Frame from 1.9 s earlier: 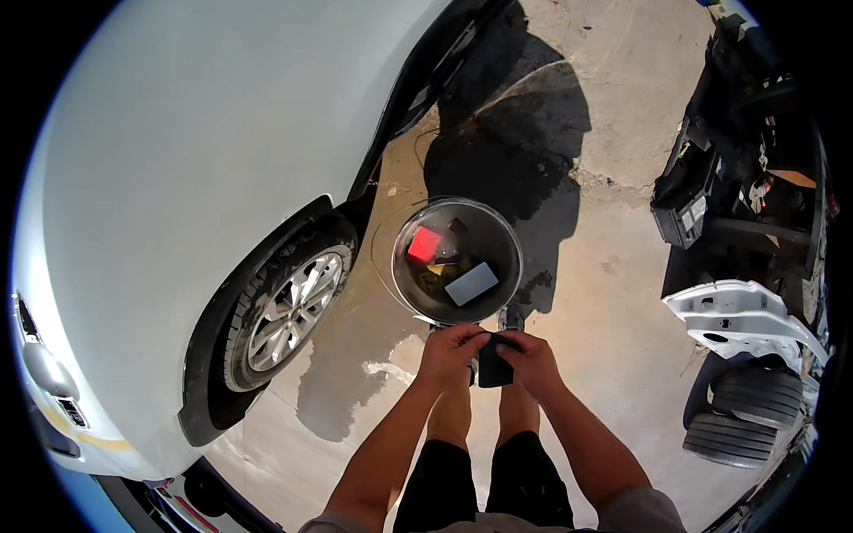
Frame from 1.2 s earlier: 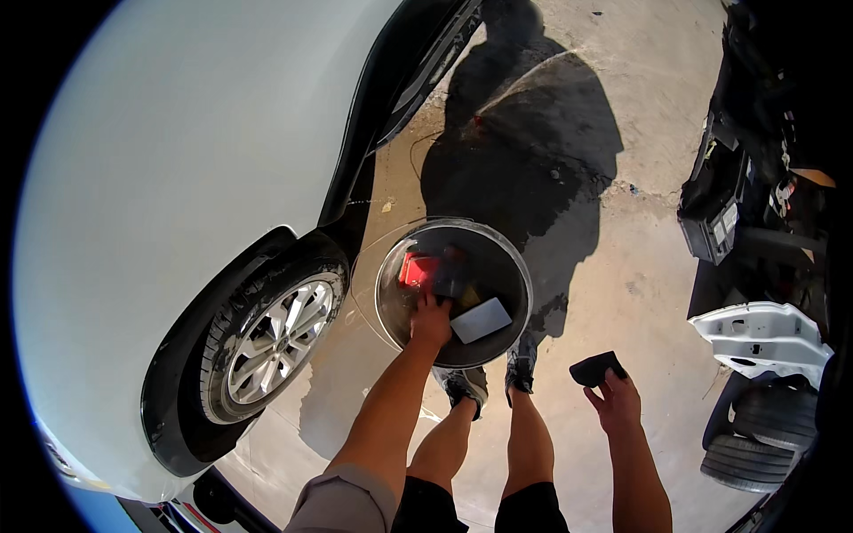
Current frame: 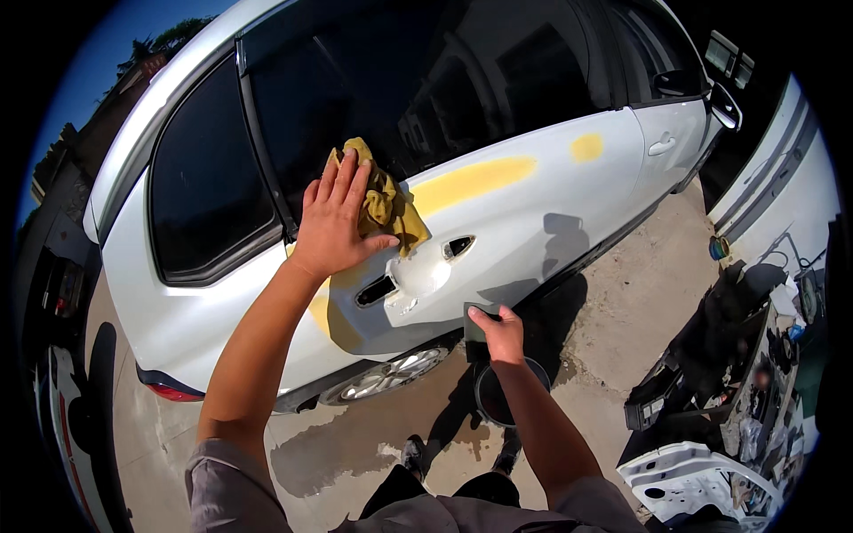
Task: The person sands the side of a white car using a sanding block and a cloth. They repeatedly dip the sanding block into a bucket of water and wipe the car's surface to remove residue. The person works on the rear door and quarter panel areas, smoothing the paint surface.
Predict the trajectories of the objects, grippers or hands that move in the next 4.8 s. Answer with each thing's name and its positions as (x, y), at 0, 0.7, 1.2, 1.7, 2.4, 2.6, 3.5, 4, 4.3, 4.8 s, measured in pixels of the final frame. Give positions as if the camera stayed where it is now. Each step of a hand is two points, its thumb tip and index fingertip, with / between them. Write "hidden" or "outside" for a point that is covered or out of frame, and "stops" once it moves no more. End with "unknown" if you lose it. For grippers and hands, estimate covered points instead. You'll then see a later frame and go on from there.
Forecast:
black sanding block: (478, 330) (436, 313) (430, 319) (426, 319) (446, 253) (460, 272) (463, 300) (485, 288) (406, 292) (416, 257)
yellow cloth: (380, 203) (431, 205) (429, 206) (428, 207) (427, 207) (427, 206) (430, 207) (416, 207) (408, 207) (405, 197)
left hand: (391, 233)/(376, 171) (413, 229)/(424, 198) (413, 232)/(423, 197) unknown
right hand: (478, 311)/(481, 307) (428, 289)/(449, 297) (431, 281)/(449, 301) (426, 288)/(439, 302) (439, 254)/(459, 255) (451, 274)/(466, 274) (456, 287)/(468, 284) (489, 286)/(489, 279) (395, 315)/(407, 281) (395, 261)/(432, 245)

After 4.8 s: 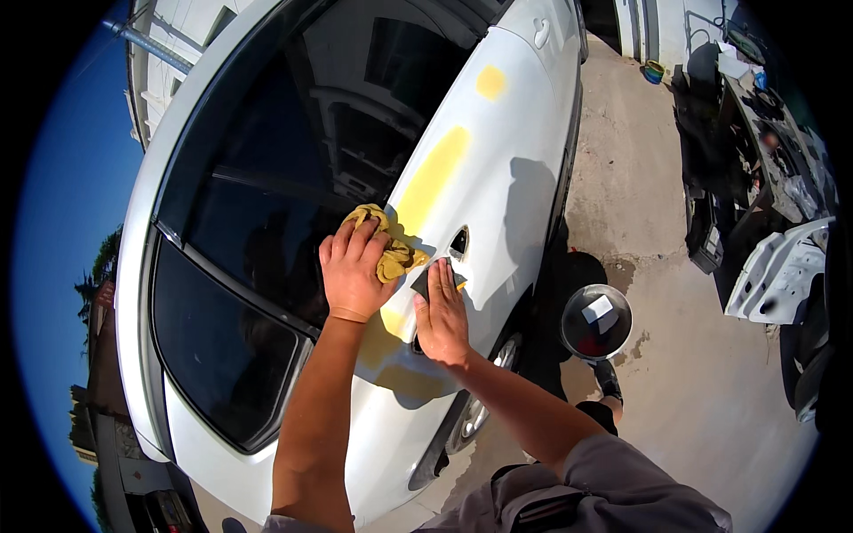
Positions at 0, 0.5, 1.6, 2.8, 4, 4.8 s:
black sanding block: (429, 282) (430, 275) (437, 288) (435, 302) (452, 325) (437, 283)
left hand: (391, 267)/(386, 235) (394, 266)/(386, 236) (392, 267)/(385, 235) (391, 271)/(394, 253) stops
right hand: (415, 299)/(434, 264) (414, 292)/(436, 259) (429, 307)/(440, 273) (429, 328)/(431, 288) (456, 337)/(443, 310) (421, 303)/(434, 266)

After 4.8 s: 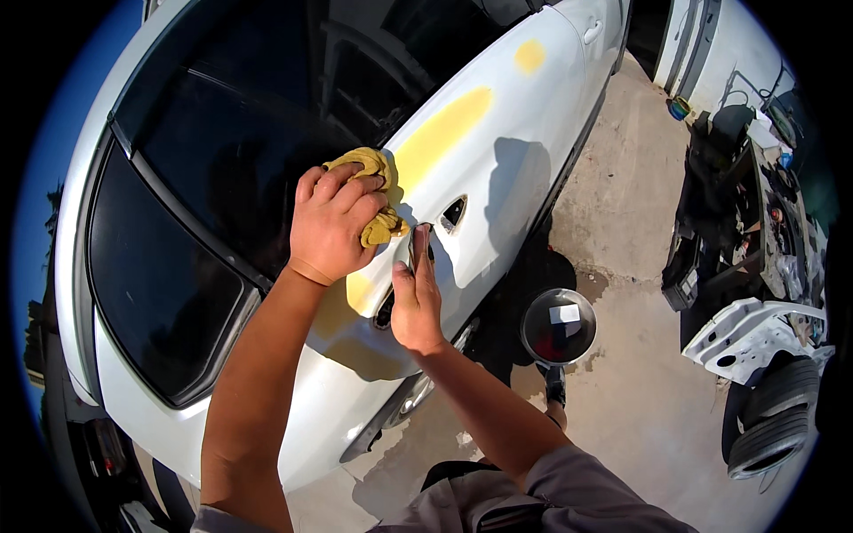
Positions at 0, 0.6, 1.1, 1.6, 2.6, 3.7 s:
black sanding block: (418, 249) (427, 265) (404, 291) (398, 266) (414, 205) (470, 214)
left hand: (377, 221)/(383, 200) (377, 223)/(383, 198) (382, 221)/(386, 195) (379, 222)/(378, 193) (377, 220)/(372, 191) (366, 215)/(369, 186)
right hand: (396, 268)/(419, 229) (416, 288)/(427, 242) (401, 314)/(401, 268) (382, 290)/(405, 238) (385, 219)/(432, 193) (457, 228)/(478, 192)

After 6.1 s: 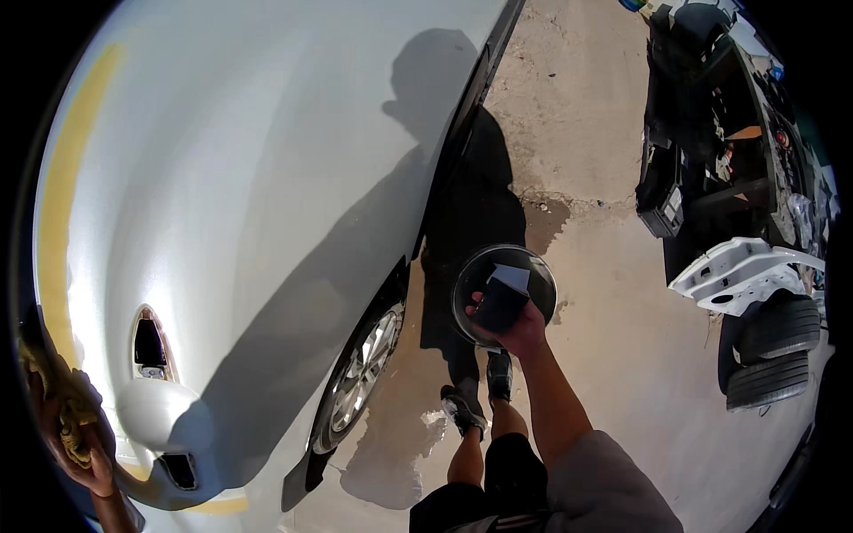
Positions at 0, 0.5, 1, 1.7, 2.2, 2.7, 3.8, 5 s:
yellow cloth: (64, 400) (65, 393) (67, 386) (75, 333) (86, 340) (82, 349) (84, 359) (75, 367)
red sanding pad: (481, 316) (481, 316) (526, 314) (239, 277) (232, 328) (245, 310) (217, 267) (211, 283)
right hand: (531, 288)/(491, 283) (532, 289)/(499, 295) (518, 314)/(521, 312) (236, 256)/(256, 258) (244, 299)/(265, 305) (252, 291)/(268, 295) (220, 248)/(241, 237) (196, 267)/(204, 266)

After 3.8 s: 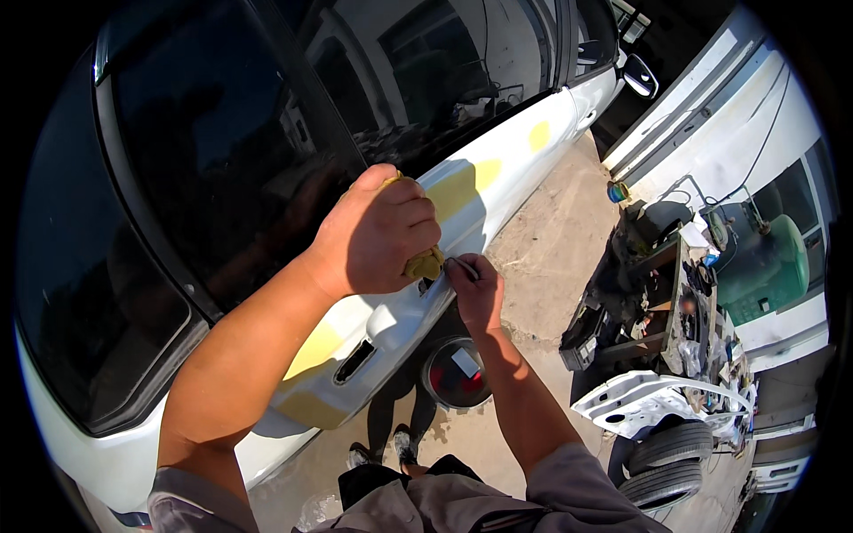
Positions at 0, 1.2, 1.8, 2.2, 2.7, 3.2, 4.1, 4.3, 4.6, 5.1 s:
yellow cloth: (420, 253) (418, 251) (418, 252) (421, 253) (421, 253) (423, 254) (419, 251) (408, 250) (411, 248) (418, 233)
red sanding pad: (464, 269) (451, 272) (429, 293) (424, 302) (426, 296) (437, 279) (431, 297) (431, 311) (430, 298) (433, 271)
right hand: (448, 261)/(452, 263) (435, 261)/(433, 262) (417, 289)/(429, 298) (413, 296)/(424, 295) (417, 292)/(426, 290) (426, 274)/(425, 282) (422, 288)/(425, 299) (425, 301)/(430, 308) (426, 284)/(434, 291) (424, 261)/(430, 270)

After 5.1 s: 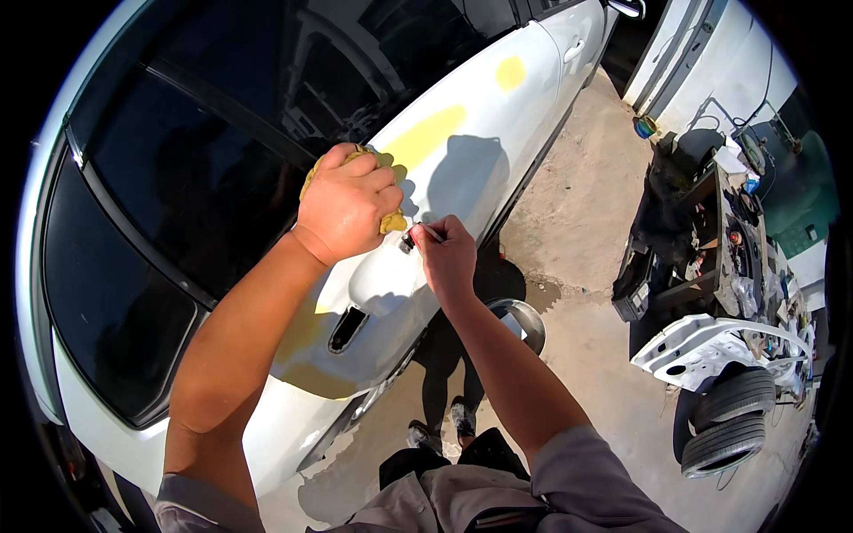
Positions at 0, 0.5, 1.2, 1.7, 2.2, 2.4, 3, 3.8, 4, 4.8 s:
yellow cloth: (381, 197) (260, 301) (265, 294) (263, 298) (265, 295) (269, 292) (266, 291) (265, 293) (264, 294) (278, 280)
red sanding pad: (429, 233) (423, 236) (423, 243) (391, 317) (382, 314) (374, 331) (382, 324) (370, 304) (359, 320) (431, 331)
left hand: (377, 214)/(383, 206) (280, 331)/(282, 315) (287, 328)/(283, 309) (287, 325)/(281, 307) (289, 320)/(283, 305) (293, 320)/(287, 304) (290, 319)/(286, 302) (290, 320)/(285, 303) (288, 321)/(284, 303) (313, 310)/(312, 303)
right hand: (416, 224)/(426, 233) (425, 213)/(426, 221) (415, 226)/(420, 235) (384, 303)/(392, 301) (369, 316)/(378, 314) (365, 326)/(371, 322) (365, 323)/(372, 326) (355, 303)/(360, 302) (352, 310)/(356, 308) (438, 321)/(433, 304)

